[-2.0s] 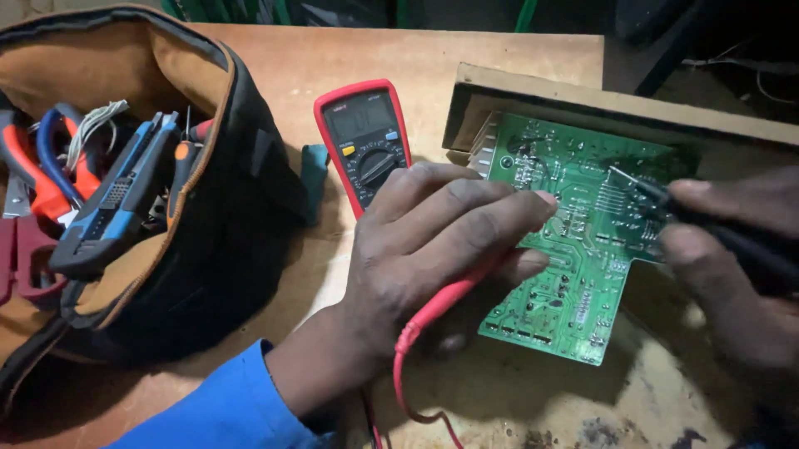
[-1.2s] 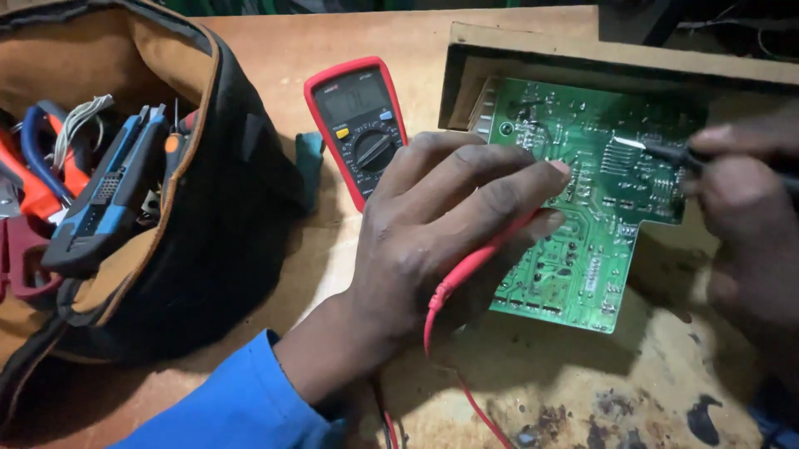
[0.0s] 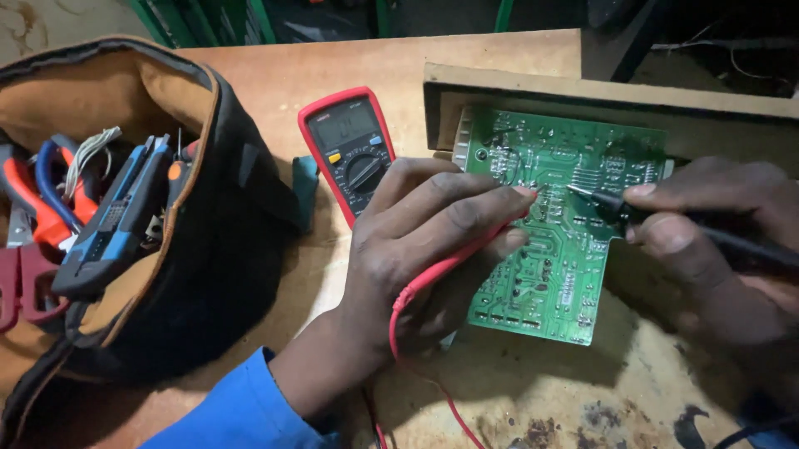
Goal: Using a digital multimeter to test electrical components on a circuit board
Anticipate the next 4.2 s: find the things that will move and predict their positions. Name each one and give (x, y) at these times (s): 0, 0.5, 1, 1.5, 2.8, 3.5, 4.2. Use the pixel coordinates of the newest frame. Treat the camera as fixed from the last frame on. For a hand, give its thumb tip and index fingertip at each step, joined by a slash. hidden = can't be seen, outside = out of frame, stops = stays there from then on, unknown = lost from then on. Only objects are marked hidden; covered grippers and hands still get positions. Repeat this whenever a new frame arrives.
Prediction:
black multimeter probe: (680, 221) (680, 237) (678, 239) (666, 229) (672, 230) stops
right hand: (660, 216)/(643, 198) (648, 229)/(633, 201) (641, 232)/(642, 211) (636, 227)/(635, 203) (646, 220)/(638, 203) (643, 226)/(646, 200) (640, 227)/(641, 200)

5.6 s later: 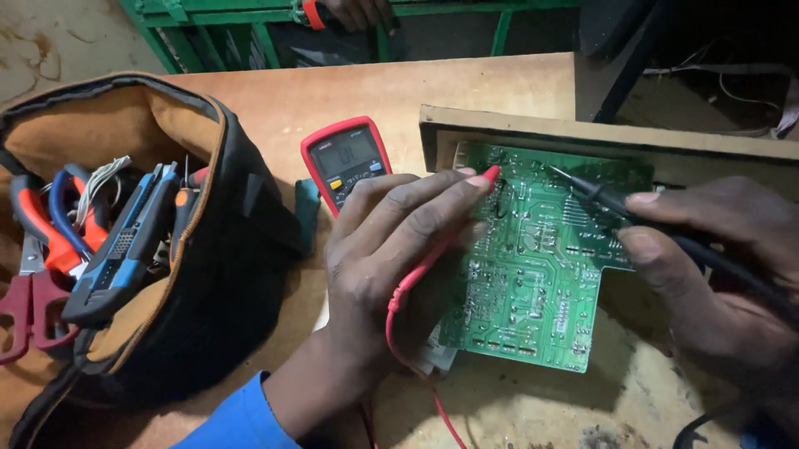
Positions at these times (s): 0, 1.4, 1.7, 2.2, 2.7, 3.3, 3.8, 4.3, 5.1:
red multimeter probe: (436, 252) (458, 247) (460, 246) (460, 249) (463, 266) (477, 254) stops
black multimeter probe: (655, 228) (646, 234) (645, 234) (636, 236) (686, 236) (653, 243) (644, 251) (646, 251) (702, 244)
left hand: (484, 221)/(482, 181) (494, 236)/(508, 187) (495, 238)/(509, 191) (497, 237)/(509, 191) (507, 243)/(518, 201) (504, 246)/(526, 188) (501, 246)/(527, 189) (505, 253)/(524, 192) (507, 256)/(525, 191)
right hand: (634, 237)/(636, 208) (627, 241)/(624, 208) (626, 243)/(626, 206) (625, 250)/(620, 213) (649, 232)/(660, 212) (629, 243)/(637, 205) (619, 255)/(626, 216) (616, 257)/(623, 216) (674, 237)/(674, 220)

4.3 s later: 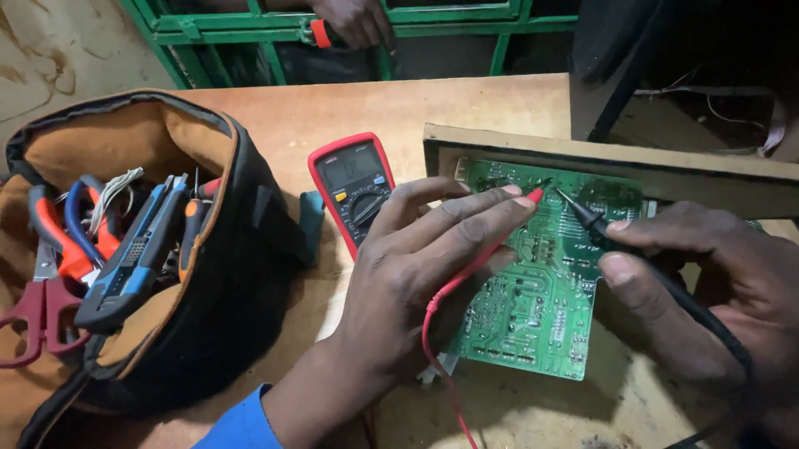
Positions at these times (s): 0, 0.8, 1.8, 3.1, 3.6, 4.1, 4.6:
red multimeter probe: (481, 259) (479, 263) (437, 389) (440, 399) (437, 379) (438, 368) (440, 367)
black multimeter probe: (640, 261) (694, 255) (644, 273) (633, 305) stops
left hand: (507, 260)/(525, 203) (508, 263)/(525, 203) (479, 364)/(492, 322) (479, 382)/(488, 350) (481, 378)/(487, 330) (472, 359)/(486, 321) (476, 359)/(483, 323)
right hand: (612, 267)/(618, 228) (668, 248)/(667, 233) (606, 284)/(587, 227) (590, 300)/(565, 281) stops

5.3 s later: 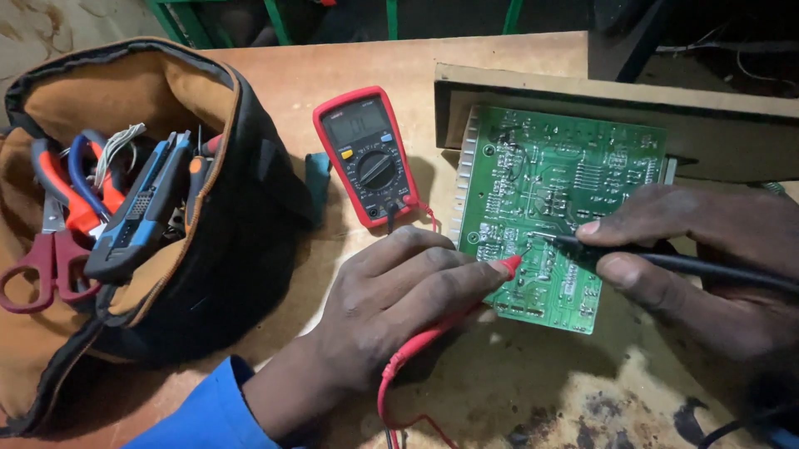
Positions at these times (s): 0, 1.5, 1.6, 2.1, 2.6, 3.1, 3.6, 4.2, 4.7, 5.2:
red multimeter probe: (454, 317) (449, 278) (447, 277) (437, 256) (436, 254) (436, 252) (446, 268) (448, 272) stops
black multimeter probe: (647, 258) (642, 273) (642, 273) (643, 272) (643, 272) (645, 272) (672, 247) stops
left hand: (494, 306)/(503, 268) (486, 285)/(498, 247) (482, 283)/(498, 252) (462, 266)/(487, 242) (460, 266)/(486, 245) (464, 262)/(486, 242) (481, 280)/(501, 247) (487, 279)/(504, 243) stops
right hand: (609, 259)/(582, 232) (603, 280)/(586, 249) (603, 279)/(584, 250) (607, 274)/(584, 249) (605, 272)/(582, 248) (607, 273)/(585, 248) (642, 252)/(622, 232) (639, 250)/(622, 229) (637, 252)/(617, 227) (634, 255)/(614, 232)

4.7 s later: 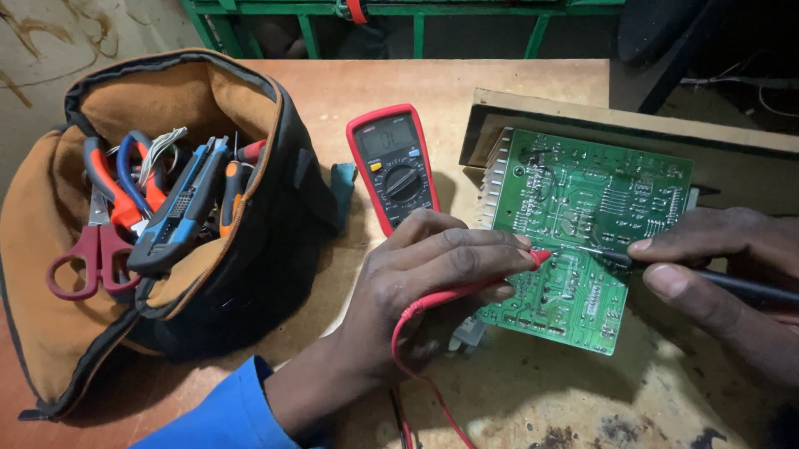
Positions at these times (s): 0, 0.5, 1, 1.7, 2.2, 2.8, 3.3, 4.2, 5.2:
red multimeter probe: (477, 286) (477, 286) (477, 288) (481, 300) (510, 336) (504, 330) (497, 315) (504, 319) (480, 305)
black multimeter probe: (690, 272) (690, 275) (689, 277) (691, 281) (688, 286) (687, 288) (686, 291) (678, 302) (670, 278)
left hand: (513, 292)/(532, 259) (514, 290)/(533, 260) (511, 292)/(531, 259) (517, 299)/(535, 270) (540, 338)/(556, 309) (533, 333)/(550, 302) (522, 315)/(542, 283) (506, 317)/(552, 288) (510, 300)/(525, 268)
right hand: (656, 276)/(638, 250) (654, 278)/(634, 255) (654, 280)/(636, 255) (654, 282)/(633, 258) (652, 283)/(636, 262) (653, 294)/(632, 257) (646, 294)/(631, 258) (646, 302)/(625, 270) (641, 284)/(622, 245)

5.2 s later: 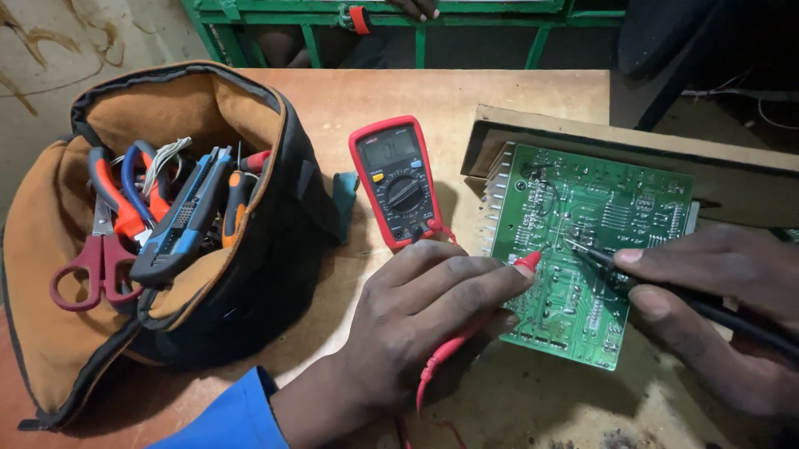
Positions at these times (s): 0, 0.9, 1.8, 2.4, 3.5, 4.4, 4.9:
red multimeter probe: (482, 317) (479, 316) (478, 317) (478, 319) (484, 286) (484, 286) (478, 313)
black multimeter probe: (672, 291) (665, 299) (665, 300) (666, 301) (665, 274) (663, 278) (669, 307)
left hand: (512, 313)/(527, 281) (512, 324)/(522, 279) (510, 321)/(525, 282) (511, 317)/(525, 281) (511, 290)/(528, 245) (509, 294)/(527, 245) (509, 314)/(524, 276)
right hand: (642, 296)/(623, 257) (634, 296)/(614, 259) (634, 297)/(616, 262) (636, 299)/(617, 262) (633, 276)/(626, 238) (628, 282)/(622, 239) (633, 304)/(621, 270)

